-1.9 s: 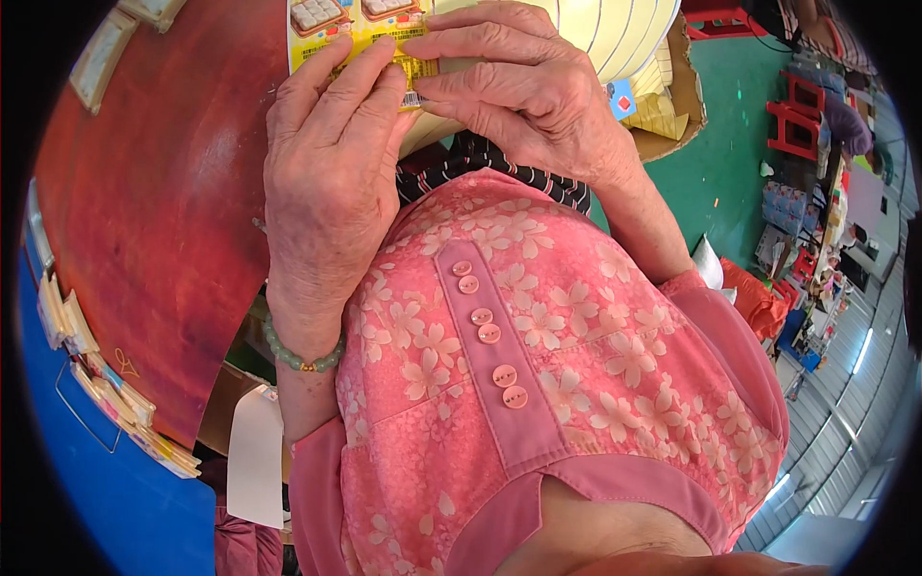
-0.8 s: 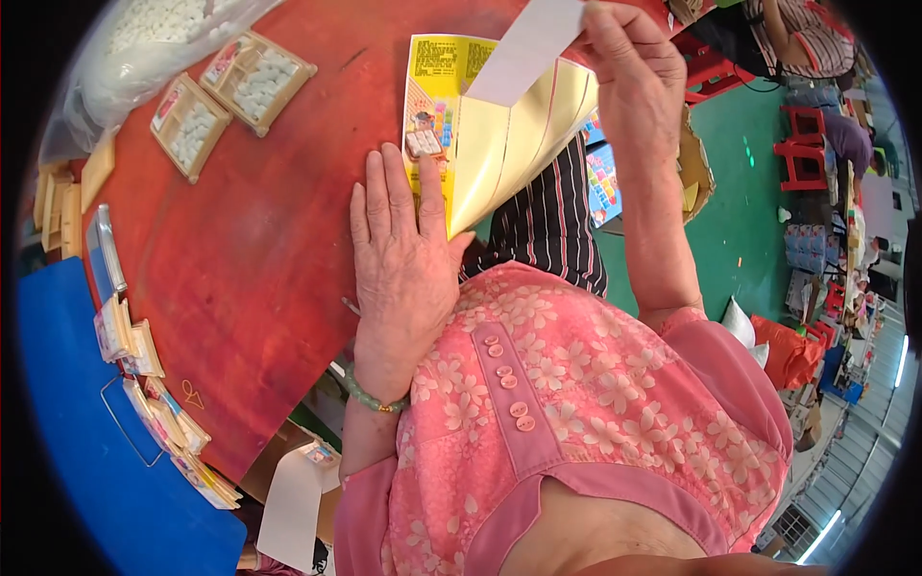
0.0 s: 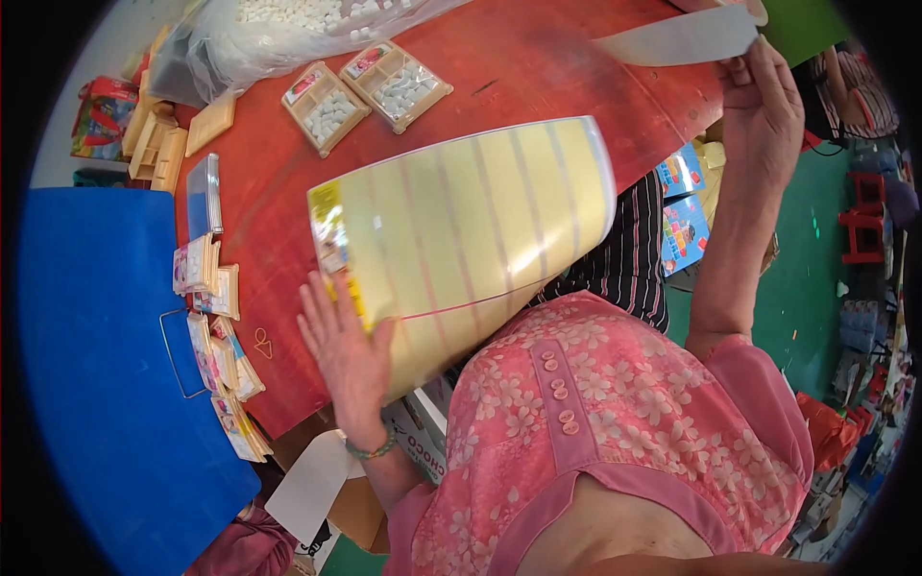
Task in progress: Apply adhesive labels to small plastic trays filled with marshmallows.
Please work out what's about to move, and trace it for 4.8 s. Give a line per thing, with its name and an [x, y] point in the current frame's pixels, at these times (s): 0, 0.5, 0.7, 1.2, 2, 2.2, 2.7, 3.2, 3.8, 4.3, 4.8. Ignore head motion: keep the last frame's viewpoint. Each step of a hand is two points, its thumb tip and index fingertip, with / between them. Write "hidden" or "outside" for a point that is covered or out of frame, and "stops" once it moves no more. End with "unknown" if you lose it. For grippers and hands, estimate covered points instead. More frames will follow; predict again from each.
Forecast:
yellow printed adhesive label: [680, 39] [719, 75] [713, 93] [749, 133] [644, 107] [613, 105] [610, 137] [597, 131] [595, 127] [600, 119] [599, 119]
yellow printed adhesive label: [334, 252] [307, 312] [297, 339] stops
pale yellow label backing sheet: [461, 238] [409, 305] stops
beige plastic tray of marshmallows: [396, 84] [396, 84] [402, 83] [514, 83] [625, 134] stops
left hand: [395, 319]/[335, 277] [361, 200]/[318, 157] [420, 106]/[367, 66] [555, 131]/[514, 59] [611, 124]/[624, 138] [561, 112]/[578, 113] [520, 127]/[541, 133] [521, 121]/[526, 118] [537, 111]/[515, 123] [551, 111]/[526, 120] [551, 105]/[530, 109]
right hand: [767, 57]/[754, 34] [786, 95]/[776, 74] [792, 116]/[782, 97] [805, 157]/[798, 142] [613, 179]/[632, 150] [598, 223]/[625, 161] [682, 127]/[647, 113] [673, 145]/[667, 143] [654, 137]/[654, 144] stops

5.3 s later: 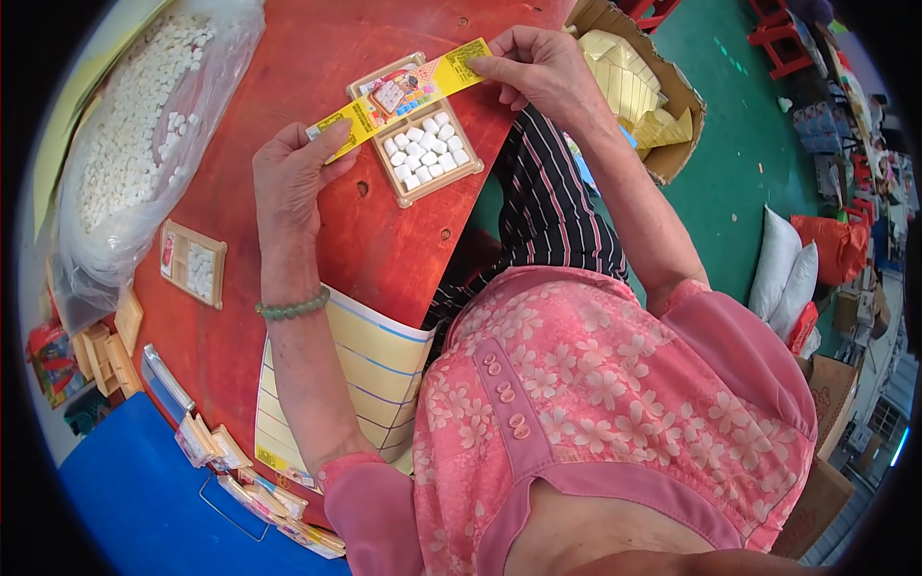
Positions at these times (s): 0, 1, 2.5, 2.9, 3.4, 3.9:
yellow printed adhesive label: [401, 94] [408, 104] [441, 108] [482, 129] [492, 142] [493, 145]
beige plastic tray of marshmallows: [415, 130] [415, 130] [438, 136] [488, 152] [510, 160] [515, 161]
left hand: [344, 120]/[328, 142] [354, 128]/[335, 152] [403, 128]/[358, 149] [443, 138]/[392, 147] [461, 144]/[409, 147] [459, 146]/[407, 146]
right hand: [471, 61]/[484, 67] [477, 75]/[490, 79] [507, 90]/[518, 87] [548, 137]/[545, 143] [520, 158]/[509, 157] [540, 165]/[529, 163]

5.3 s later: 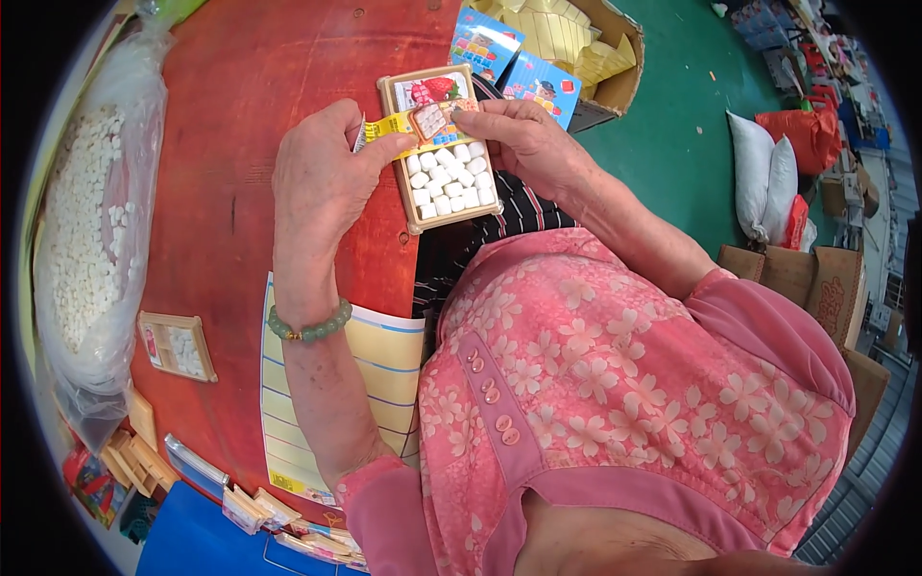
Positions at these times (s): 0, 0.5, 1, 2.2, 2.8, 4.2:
yellow printed adhesive label: [432, 125] [431, 124] [432, 123] [479, 211] [386, 147] [531, 182]
beige plastic tray of marshmallows: [439, 148] [438, 149] [440, 147] [481, 191] [493, 160] [588, 233]
left hand: [404, 140]/[353, 157] [406, 142]/[354, 158] [408, 140]/[353, 156] [458, 249]/[428, 194] [395, 171]/[289, 91] [485, 224]/[500, 172]
right hand: [460, 116]/[444, 127] [459, 116]/[458, 114] [458, 112]/[445, 111] [523, 182]/[477, 153] [513, 177]/[496, 132] [630, 202]/[577, 178]

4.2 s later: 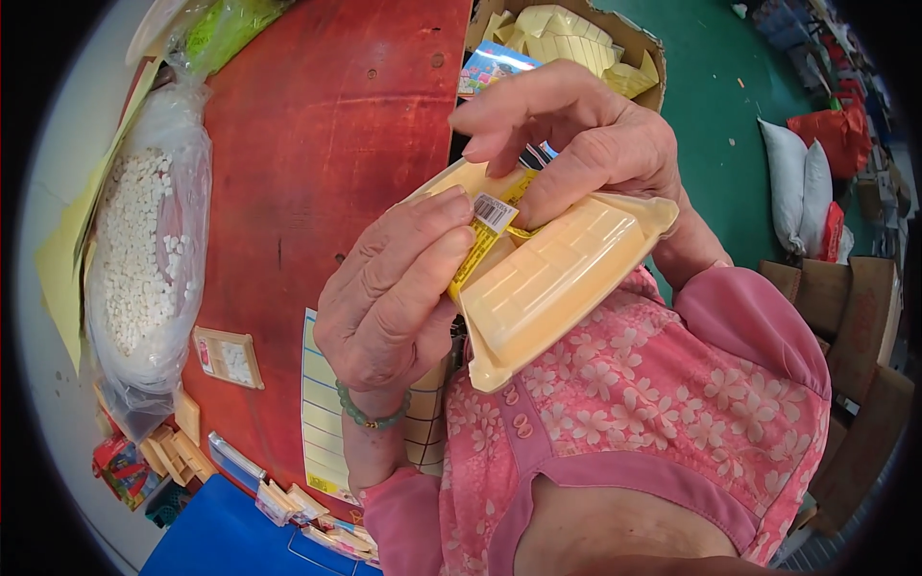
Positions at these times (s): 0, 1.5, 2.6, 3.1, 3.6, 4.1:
yellow printed adhesive label: [487, 230] [477, 233] [483, 146] [402, 66] outside [450, 558]
beige plastic tray of marshmallows: [536, 266] [531, 240] [518, 124] [430, 24] outside [454, 554]
left hand: [465, 262]/[459, 227] [462, 249]/[473, 208] [481, 210]/[423, 157] [410, 165]/[370, 146] outside [459, 559]/[451, 558]
right hand: [560, 240]/[526, 222] [528, 232]/[500, 214] [529, 146]/[506, 108] [464, 40]/[453, 15] [430, 377]/[369, 379] [367, 295]/[321, 296]

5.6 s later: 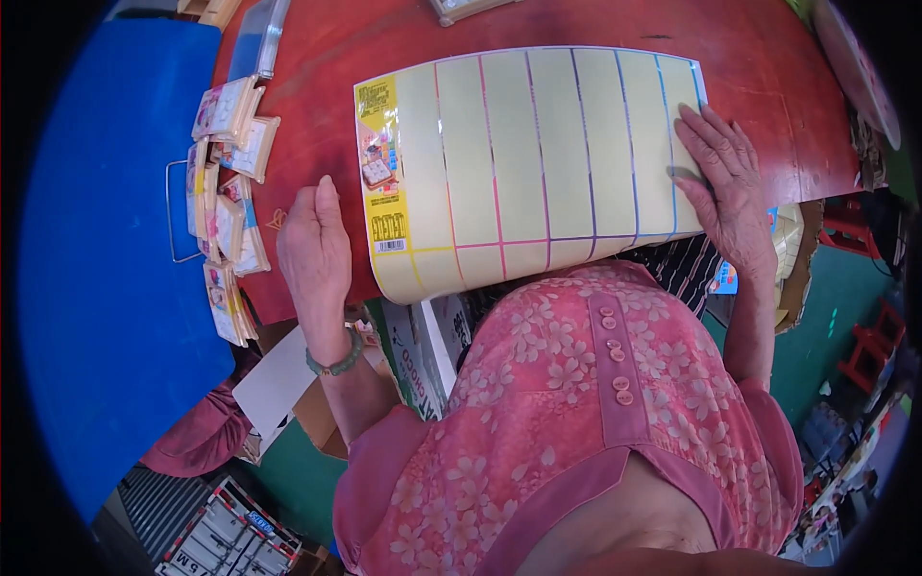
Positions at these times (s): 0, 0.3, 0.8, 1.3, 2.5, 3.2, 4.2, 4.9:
yellow printed adhesive label: [380, 163] [435, 158] [470, 160] [471, 164] [561, 143] [590, 134] [628, 142] [641, 149]
pale yellow label backing sheet: [533, 158] [568, 164] [598, 171] [586, 160] [684, 183] [701, 188] [709, 196] [704, 209]
left hand: [321, 181]/[324, 199] [392, 209]/[407, 223] [468, 264]/[458, 241] [492, 257]/[489, 241] [573, 223]/[580, 206] [585, 217]/[593, 216] [603, 227]/[605, 227] [613, 223]/[621, 228]
right hand: [684, 180]/[682, 126] [717, 178]/[720, 132] unknown

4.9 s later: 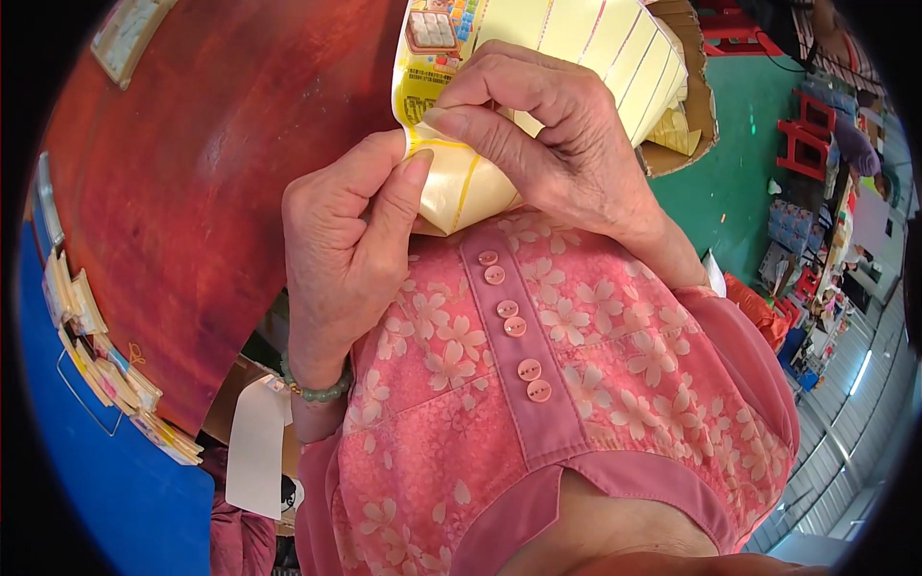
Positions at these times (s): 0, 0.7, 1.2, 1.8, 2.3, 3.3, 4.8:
yellow printed adhesive label: [436, 36] outside [742, 210] [719, 233] [670, 148] [643, 16] hidden
pale yellow label backing sheet: [547, 65] [680, 100] [709, 68] [747, 64] [847, 107] stops
left hand: [419, 157]/[441, 154] [419, 81]/[415, 113] outside/[677, 8] [650, 58]/[639, 52] [661, 146]/[659, 128] outside unknown
right hand: [452, 120]/[447, 117] [817, 90]/[800, 86] [771, 249]/[767, 239] [740, 267]/[735, 259] [684, 150]/[670, 146] [716, 78]/[691, 58] unknown

